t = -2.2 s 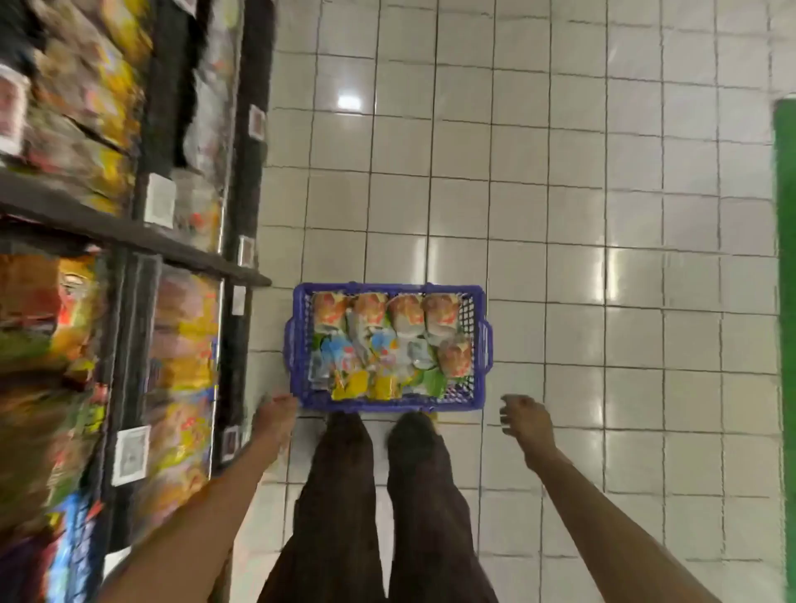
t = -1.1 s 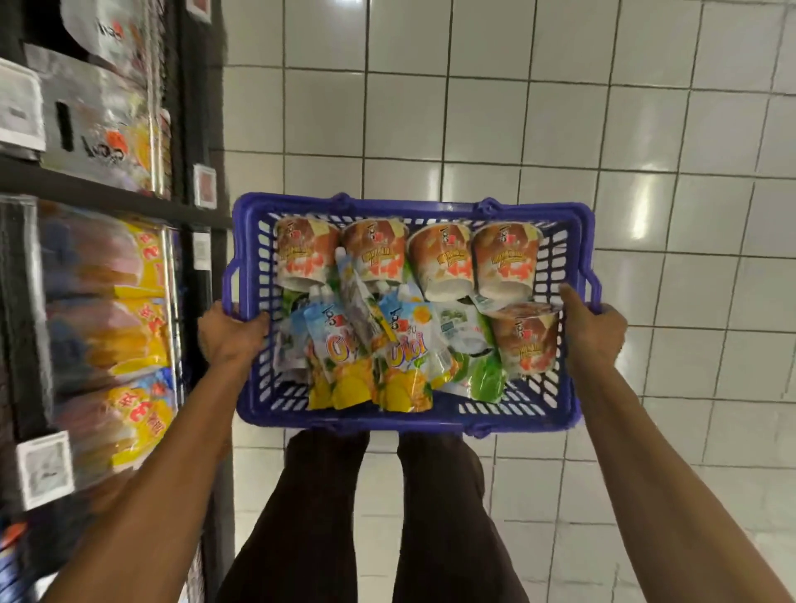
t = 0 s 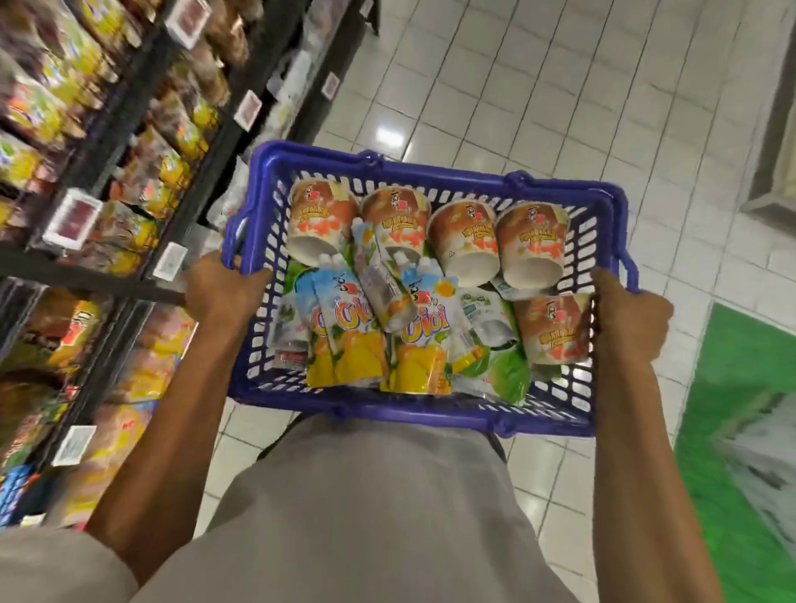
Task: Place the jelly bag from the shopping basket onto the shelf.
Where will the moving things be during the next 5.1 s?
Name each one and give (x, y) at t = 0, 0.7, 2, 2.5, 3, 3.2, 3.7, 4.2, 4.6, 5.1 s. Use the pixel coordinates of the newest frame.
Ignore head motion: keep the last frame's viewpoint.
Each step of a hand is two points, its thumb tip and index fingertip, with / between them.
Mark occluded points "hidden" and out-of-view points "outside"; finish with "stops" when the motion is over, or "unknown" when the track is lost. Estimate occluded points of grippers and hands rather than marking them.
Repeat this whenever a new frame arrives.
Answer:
blue shopping basket: (425, 292) (407, 139) (319, 228) (311, 218) stops
blue and yellow jelly pouch: (382, 280) (371, 202) (322, 263) (317, 257) (317, 269) (295, 256) (150, 81) outside hidden hidden
blue and yellow jelly pouch: (422, 329) (426, 201) (347, 251) (340, 244) (340, 245) (322, 214) outside outside hidden hidden
blue and yellow jelly pouch: (350, 323) (387, 240) (334, 277) (334, 270) stops
orange and white jelly cup: (396, 220) (333, 161) (301, 248) stops
orange and white jelly cup: (465, 241) (381, 124) (316, 223) stops
left hand: (271, 268)/(248, 265) (308, 281)/(295, 295) (310, 303)/(307, 310) (304, 264)/(297, 279) (308, 261)/(311, 269) (296, 255)/(299, 249) (158, 79)/(152, 68) unknown
right hand: (598, 266)/(605, 297) (465, 45)/(486, 60) (343, 180)/(357, 178) (341, 200)/(343, 202) (342, 249)/(347, 242) (321, 219)/(324, 220) (210, 4)/outside unknown

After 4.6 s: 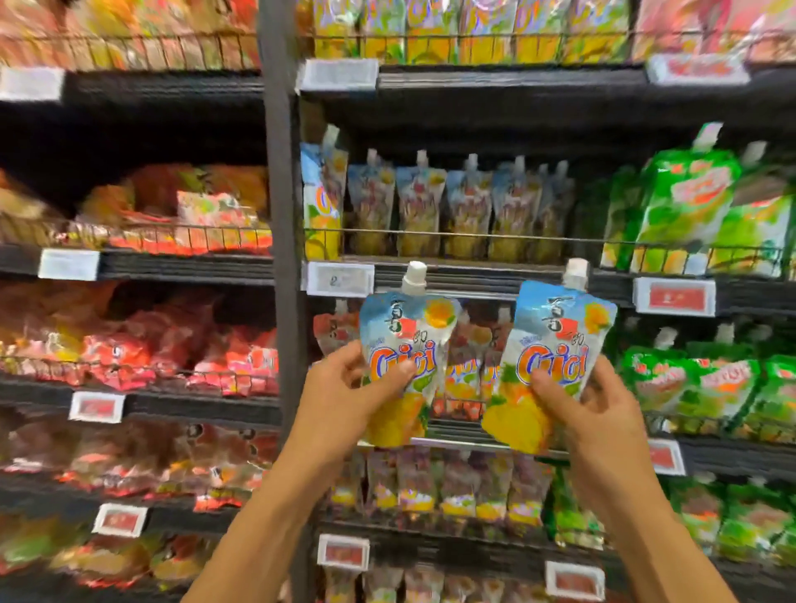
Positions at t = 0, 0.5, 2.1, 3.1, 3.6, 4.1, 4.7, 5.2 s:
blue and yellow jelly pouch: (405, 367) (375, 179) (349, 200) stops
blue and yellow jelly pouch: (547, 366) (542, 266) (394, 204) hidden hidden hidden hidden hidden
left hand: (415, 366)/(413, 343) (390, 187)/(372, 168) (383, 275)/(387, 279) unknown
right hand: (534, 380)/(547, 344) (537, 281)/(557, 247) (402, 196)/(415, 205) outside outside outside outside outside

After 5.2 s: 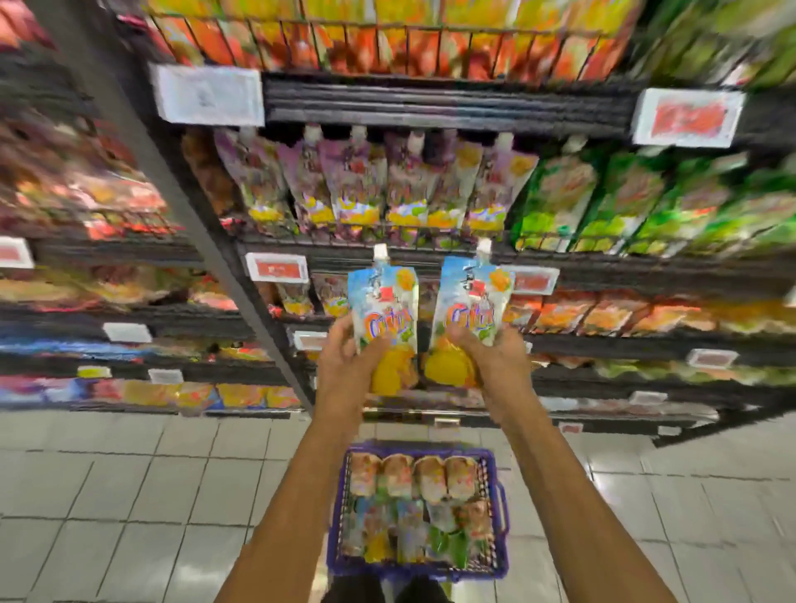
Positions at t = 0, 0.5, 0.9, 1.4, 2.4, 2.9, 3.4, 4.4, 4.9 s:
blue and yellow jelly pouch: (384, 328) (344, 105) hidden hidden hidden hidden hidden hidden hidden
blue and yellow jelly pouch: (468, 321) (551, 64) hidden hidden hidden hidden hidden hidden hidden
left hand: (395, 338)/(377, 313) (348, 122)/(331, 88) unknown
right hand: (444, 328)/(455, 320) (504, 100)/(506, 86) outside outside unknown

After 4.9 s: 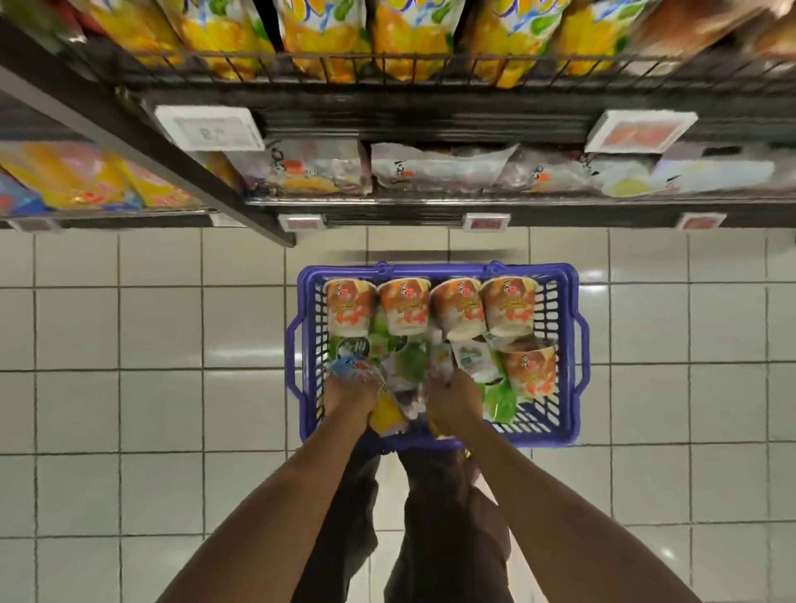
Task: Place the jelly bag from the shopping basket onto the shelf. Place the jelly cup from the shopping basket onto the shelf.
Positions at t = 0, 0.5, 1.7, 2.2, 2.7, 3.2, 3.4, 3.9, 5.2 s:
blue and yellow jelly pouch: (369, 393) (402, 363) hidden hidden hidden hidden hidden hidden hidden
blue and yellow jelly pouch: (439, 385) (665, 432) hidden hidden hidden hidden hidden hidden hidden
left hand: (376, 374)/(350, 380) (398, 348)/(389, 294) unknown
right hand: (432, 376)/(439, 385) (688, 412)/(593, 338) unknown

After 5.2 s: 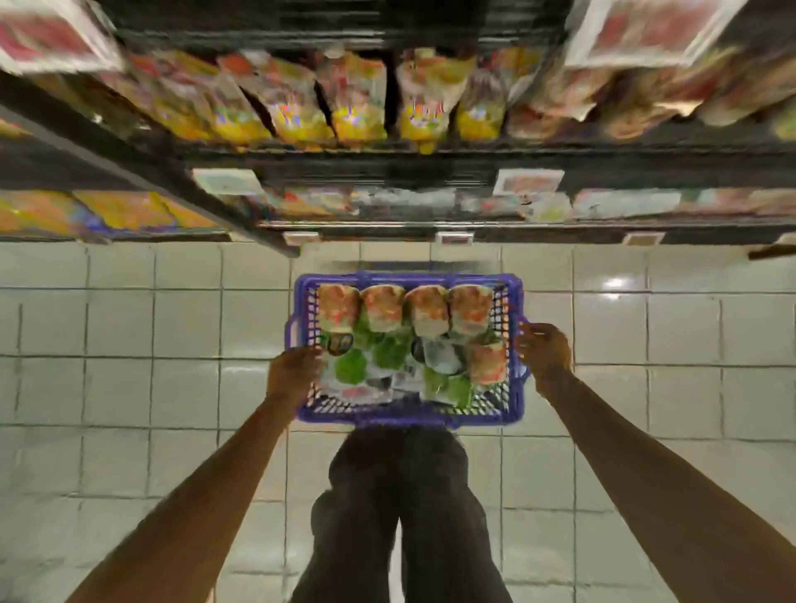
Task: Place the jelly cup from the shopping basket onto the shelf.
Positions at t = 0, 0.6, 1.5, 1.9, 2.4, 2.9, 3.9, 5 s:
blue shopping basket: (408, 349) (409, 346) outside outside hidden outside outside outside
orange and white jelly cup: (383, 307) (383, 305) (789, 420) outside hidden hidden outside outside
orange and white jelly cup: (427, 310) (427, 308) outside outside hidden outside outside outside
left hand: (316, 357)/(319, 357) (310, 338)/(300, 343) (498, 329)/(427, 292) outside outside outside outside outside
right hand: (520, 335)/(518, 333) (507, 331)/(518, 335) outside outside unknown

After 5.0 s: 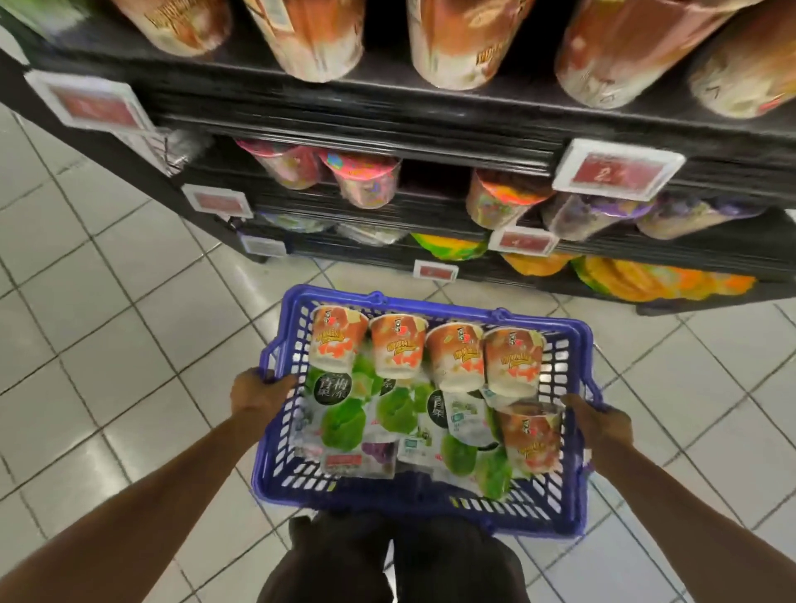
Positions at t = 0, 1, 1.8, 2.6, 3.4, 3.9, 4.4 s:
left hand: (295, 377)/(280, 387) (419, 346)/(384, 349) unknown
right hand: (562, 398)/(572, 414) (435, 345)/(458, 359) unknown

